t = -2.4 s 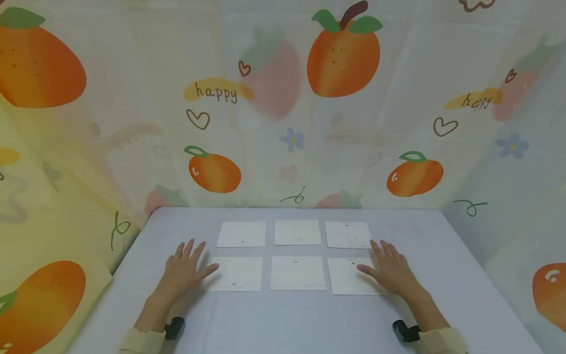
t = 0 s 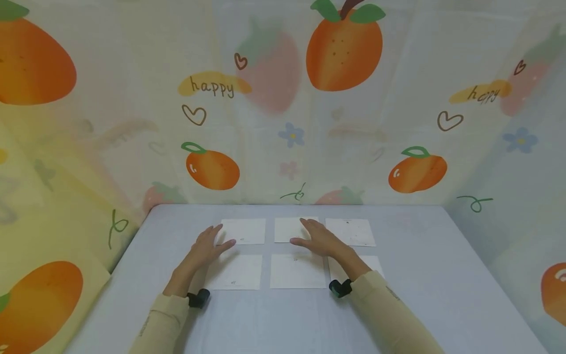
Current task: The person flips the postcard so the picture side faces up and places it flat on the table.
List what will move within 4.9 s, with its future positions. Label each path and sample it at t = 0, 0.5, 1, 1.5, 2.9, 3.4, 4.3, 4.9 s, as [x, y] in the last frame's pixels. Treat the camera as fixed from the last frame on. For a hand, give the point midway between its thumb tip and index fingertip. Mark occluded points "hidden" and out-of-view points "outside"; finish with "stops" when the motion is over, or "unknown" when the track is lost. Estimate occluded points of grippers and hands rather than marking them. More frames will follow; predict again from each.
peach postcard with red and gray characters: [242, 231] [242, 231] [242, 231] [242, 231] [240, 232] [239, 229] [238, 220] [238, 218]
right hand: [291, 230] [276, 226] [267, 223] [260, 220] [258, 227] [258, 220] [256, 213] [258, 211]

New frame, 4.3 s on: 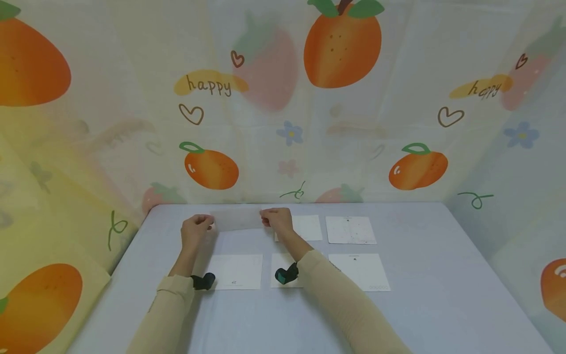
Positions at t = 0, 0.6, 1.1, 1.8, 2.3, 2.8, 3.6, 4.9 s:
left hand: [206, 217] [205, 216] [207, 219] [208, 225] [210, 233] [209, 234] [234, 224] [268, 227]
right hand: [256, 212] [258, 211] [258, 216] [257, 223] [257, 231] [259, 229] [276, 217] [314, 223]

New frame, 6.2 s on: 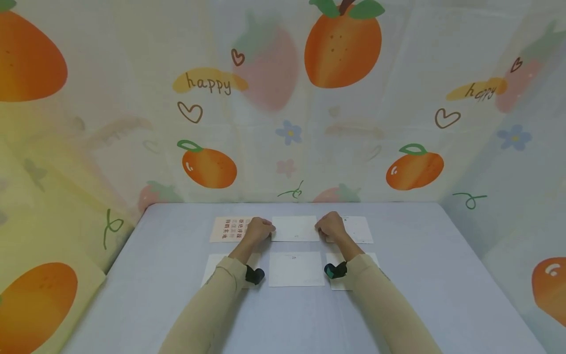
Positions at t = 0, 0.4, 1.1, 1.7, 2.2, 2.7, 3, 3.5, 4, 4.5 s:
white postcard with dark green characters: [294, 228] [295, 229] [293, 225] [293, 222] [294, 219] [296, 217] [295, 217] stops
left hand: [267, 228] [268, 227] [265, 221] [264, 217] [265, 216] [266, 216] [265, 216] [263, 216] [265, 221] [266, 222]
right hand: [311, 227] [312, 228] [313, 221] [312, 218] [313, 215] [315, 214] [316, 213] [314, 214] [315, 219] [313, 222]

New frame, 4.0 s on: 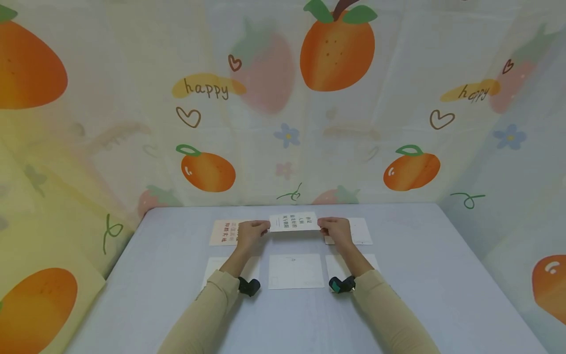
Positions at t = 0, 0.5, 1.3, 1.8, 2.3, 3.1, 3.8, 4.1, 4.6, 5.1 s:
left hand: [264, 224] [264, 225] [266, 231] [264, 233] [279, 227] [313, 230] [321, 229] [322, 229] [320, 228] [320, 222]
right hand: [313, 220] [312, 224] [311, 230] [310, 232] [321, 224] [352, 225] [359, 229] [361, 229] [363, 229] [365, 223]

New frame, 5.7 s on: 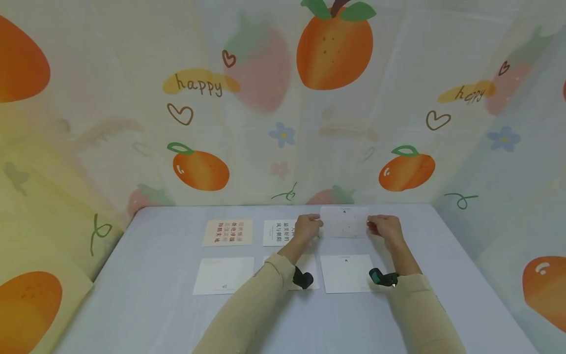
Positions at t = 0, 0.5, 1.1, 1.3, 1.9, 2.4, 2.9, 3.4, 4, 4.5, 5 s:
left hand: [316, 219] [316, 217] [313, 215] [313, 217] [314, 228] [313, 234] [313, 238] [313, 238] [298, 241] [275, 243] [233, 246]
right hand: [364, 217] [365, 214] [364, 216] [363, 217] [362, 223] [360, 228] [361, 231] [360, 229] [339, 234] [310, 242] [283, 250]

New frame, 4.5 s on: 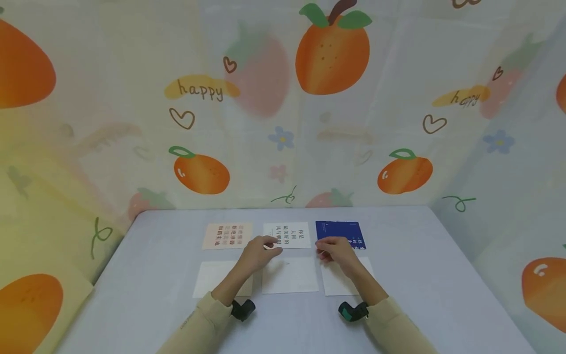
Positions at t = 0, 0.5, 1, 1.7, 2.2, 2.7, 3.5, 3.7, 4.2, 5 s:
pink postcard with red characters: [223, 278] [223, 278] [223, 278] [223, 278] [226, 277] [224, 277] [221, 275] [225, 275] [224, 266] [222, 264]
left hand: [275, 245] [233, 248] [191, 262] [196, 274] [195, 273] [193, 273] [186, 267] [189, 266] [188, 261] [189, 261]
right hand: [310, 244] [283, 253] [253, 266] [244, 267] [246, 267] [243, 272] [245, 266] [244, 266] [244, 259] [246, 259]

